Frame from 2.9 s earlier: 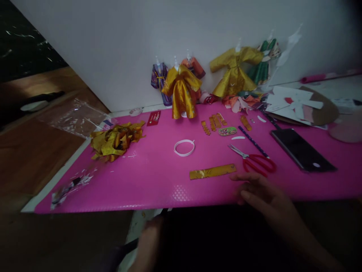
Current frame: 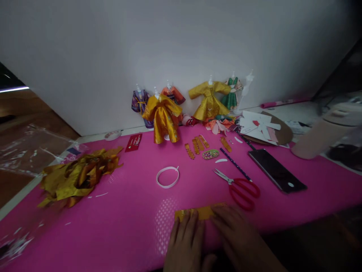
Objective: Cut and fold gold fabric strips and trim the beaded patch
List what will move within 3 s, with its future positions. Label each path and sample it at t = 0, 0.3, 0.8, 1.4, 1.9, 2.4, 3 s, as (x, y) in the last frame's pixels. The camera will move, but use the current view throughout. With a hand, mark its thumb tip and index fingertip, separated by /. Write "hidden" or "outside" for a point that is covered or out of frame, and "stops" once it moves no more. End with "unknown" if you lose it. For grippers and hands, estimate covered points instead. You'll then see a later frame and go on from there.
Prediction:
left hand: (206, 246)/(203, 221) (191, 245)/(194, 223) (187, 240)/(192, 220) (202, 243)/(204, 222) (192, 242)/(199, 224) (180, 236)/(186, 220) (194, 236)/(200, 218)
right hand: (230, 230)/(211, 219) (230, 230)/(210, 219) (229, 231)/(210, 219) (235, 229)/(215, 218) (236, 225)/(217, 220) (238, 228)/(217, 221) (240, 227)/(221, 222)

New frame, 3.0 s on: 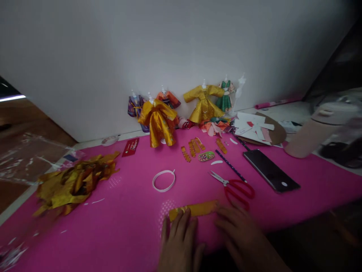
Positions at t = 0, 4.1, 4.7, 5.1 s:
thin white tape roll: (163, 181) (159, 195) (140, 174) (140, 174)
left hand: (190, 241)/(196, 221) (158, 215)/(160, 213) (150, 191)/(157, 185) (197, 236)/(206, 211)
right hand: (233, 229)/(214, 224) (217, 236)/(208, 220) (223, 239)/(205, 216) (217, 232)/(206, 215)

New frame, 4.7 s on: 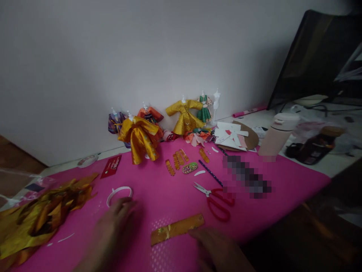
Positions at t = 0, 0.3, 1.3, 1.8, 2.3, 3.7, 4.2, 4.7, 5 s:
long gold fabric strip: (178, 228) (180, 226) (171, 189) stops
gold beaded patch: (170, 168) (170, 168) (170, 168) (170, 168) (168, 165) (202, 227) (190, 252) (187, 255) (192, 264)
left hand: (130, 215)/(139, 207) (182, 260)/(188, 230) (178, 212)/(178, 195) (164, 179)/(163, 178) (175, 173)/(172, 171) (197, 251)/(201, 242) (189, 248)/(191, 261) (186, 253)/outside (190, 254)/outside
right hand: (208, 259)/(189, 236) (201, 253)/(188, 234) (204, 254)/(188, 238) (204, 249)/(188, 237) (204, 245)/(188, 238) (201, 230)/(192, 237) (195, 267)/outside outside/(188, 262) (196, 269)/(196, 266)

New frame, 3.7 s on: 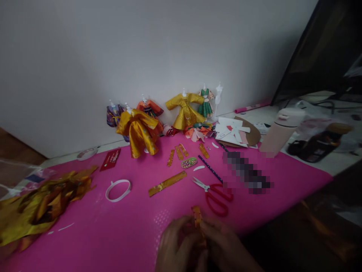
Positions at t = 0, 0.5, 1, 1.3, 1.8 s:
gold beaded patch: (199, 221) (186, 245) (183, 248) (188, 257) (190, 255)
left hand: (193, 243)/(198, 235) (185, 241)/(187, 253) (182, 245)/(184, 265) (186, 247)/(186, 268) (191, 248)/(192, 269)
right hand: (198, 224)/(188, 230) (190, 260)/outside (191, 268)/(184, 254) (192, 261)/(192, 258) (194, 245)/(204, 263)

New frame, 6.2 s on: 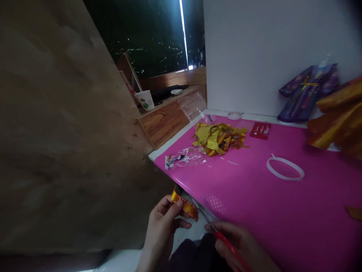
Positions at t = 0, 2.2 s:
gold beaded patch: (186, 206) (159, 198)
red-handled scissors: (219, 235) (204, 242)
left hand: (188, 200)/(184, 204) (157, 191)/(156, 191)
right hand: (209, 248)/(200, 236) (201, 246)/(199, 251)

